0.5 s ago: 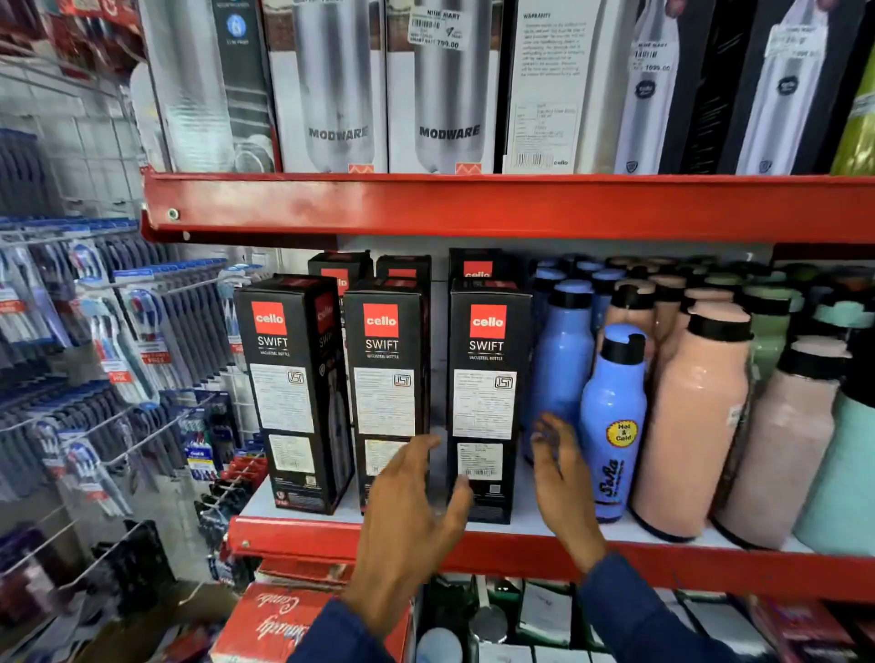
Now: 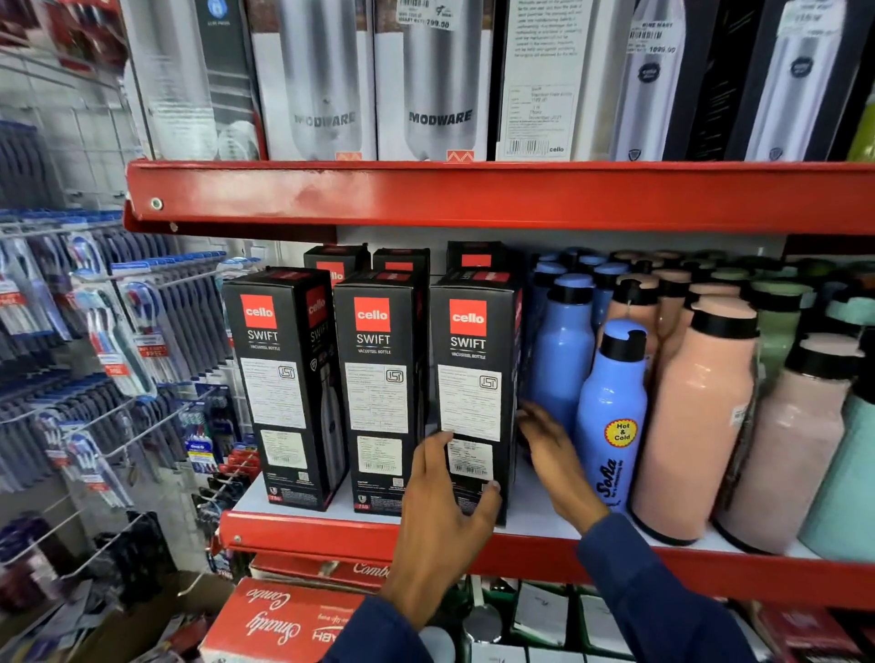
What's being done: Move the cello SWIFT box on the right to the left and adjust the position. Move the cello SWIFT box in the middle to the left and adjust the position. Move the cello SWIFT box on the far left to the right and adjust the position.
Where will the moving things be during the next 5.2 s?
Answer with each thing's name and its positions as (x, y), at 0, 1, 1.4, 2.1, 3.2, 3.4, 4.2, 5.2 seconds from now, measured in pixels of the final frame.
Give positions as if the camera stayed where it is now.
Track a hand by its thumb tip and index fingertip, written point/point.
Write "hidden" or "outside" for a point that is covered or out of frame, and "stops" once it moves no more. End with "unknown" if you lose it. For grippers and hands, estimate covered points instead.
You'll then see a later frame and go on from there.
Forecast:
black cello SWIFT bottle box: (379, 395) (379, 395) (379, 395) (368, 377) (386, 395) (391, 396) (380, 397) (380, 397)
black cello SWIFT bottle box: (286, 391) (286, 391) (286, 391) (286, 391) (286, 391) (286, 391) (277, 388) (275, 376)
left hand: (495, 482)/(454, 427) (459, 460)/(457, 423) (417, 469)/(399, 434) (401, 448)/(341, 393) (359, 442)/(355, 395) (358, 444)/(356, 399) (303, 454)/(255, 400) (258, 433)/(273, 386)
right hand: (515, 415)/(507, 401) (517, 472)/(520, 430) (513, 468)/(498, 442) (427, 459)/(417, 407) (413, 450)/(419, 410) (417, 453)/(421, 412) (309, 429)/(308, 400) (302, 432)/(311, 400)

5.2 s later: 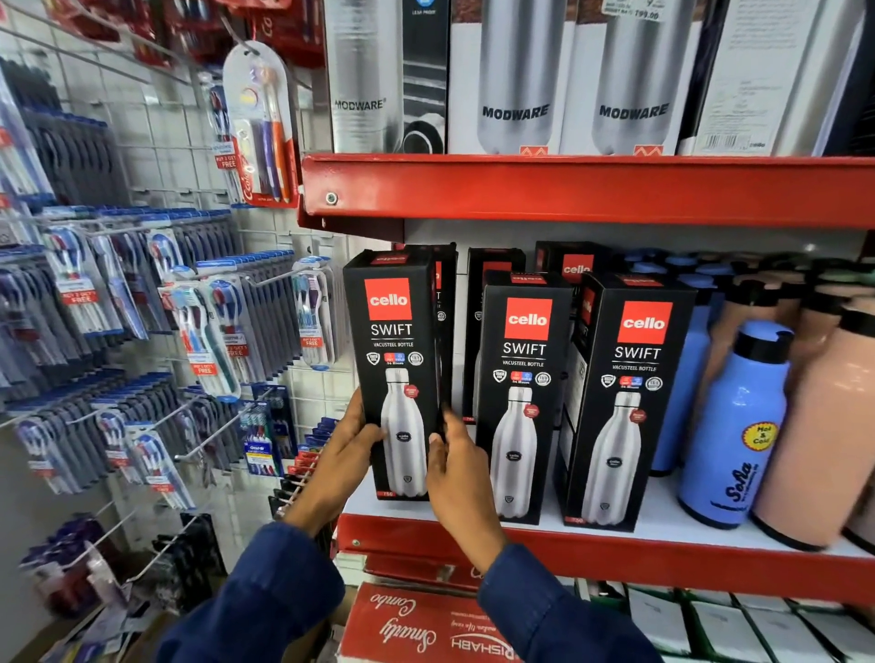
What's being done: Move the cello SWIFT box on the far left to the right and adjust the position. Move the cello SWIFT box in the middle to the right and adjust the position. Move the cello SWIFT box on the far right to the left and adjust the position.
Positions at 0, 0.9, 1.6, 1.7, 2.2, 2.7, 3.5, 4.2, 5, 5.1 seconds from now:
black cello SWIFT bottle box: (398, 376) (405, 389) stops
left hand: (377, 433)/(389, 386) (385, 483)/(374, 456) (372, 488)/(358, 461) (363, 484)/(356, 463) (506, 501)/(471, 450) (505, 507)/(473, 463) (488, 509)/(479, 484) (620, 484)/(564, 434) (629, 501)/(589, 444) (627, 504)/(587, 446)
right hand: (434, 433)/(435, 400) (442, 500)/(438, 464) (449, 519)/(448, 474) (477, 515)/(471, 479) (553, 517)/(555, 475) (551, 521)/(545, 476) (613, 526)/(604, 501) (651, 485)/(651, 444) (657, 494)/(647, 443) (657, 495)/(648, 444)

